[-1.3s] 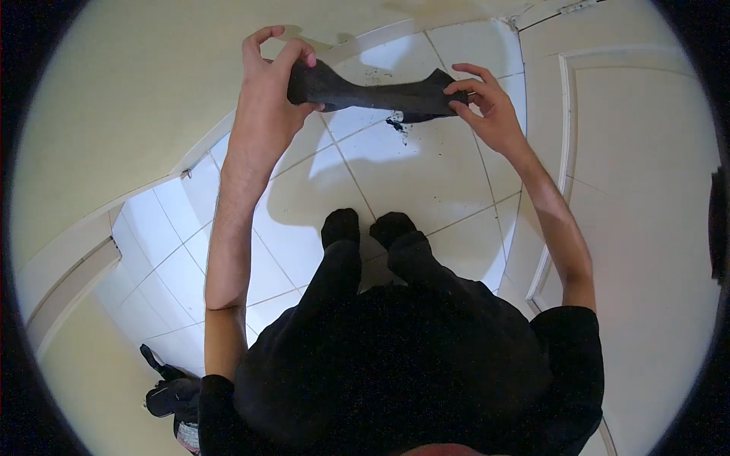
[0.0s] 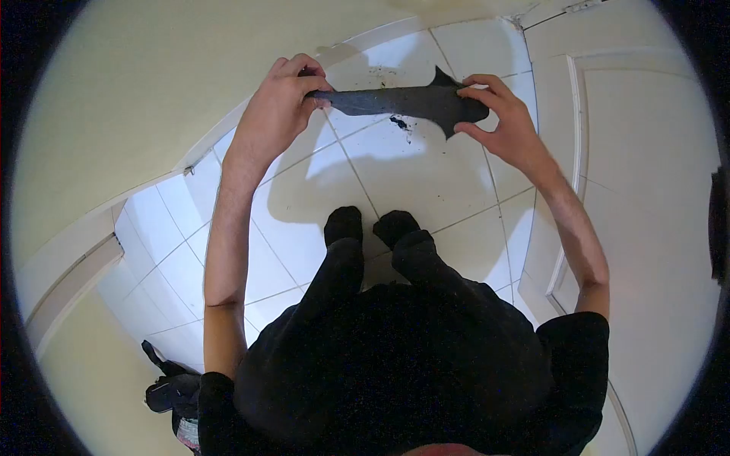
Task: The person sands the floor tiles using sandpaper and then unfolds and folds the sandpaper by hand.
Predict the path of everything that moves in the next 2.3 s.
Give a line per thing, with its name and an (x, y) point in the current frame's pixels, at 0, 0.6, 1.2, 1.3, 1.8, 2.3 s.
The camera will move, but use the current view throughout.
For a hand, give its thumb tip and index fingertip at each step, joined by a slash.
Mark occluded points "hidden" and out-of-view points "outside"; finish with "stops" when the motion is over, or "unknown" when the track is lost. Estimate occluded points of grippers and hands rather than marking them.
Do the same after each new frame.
dark gray sandpaper sheet: (396, 101) (420, 116) (365, 102) (369, 99) (388, 120) (441, 120)
left hand: (322, 102)/(326, 90) (383, 143)/(387, 135) (354, 89)/(351, 87) (346, 97)/(334, 76) (393, 127)/(394, 98) (445, 114)/(435, 58)
right hand: (469, 116)/(461, 95) (447, 53)/(442, 44) (375, 116)/(375, 93) (382, 111)/(380, 86) (445, 79)/(422, 68) (446, 124)/(439, 106)

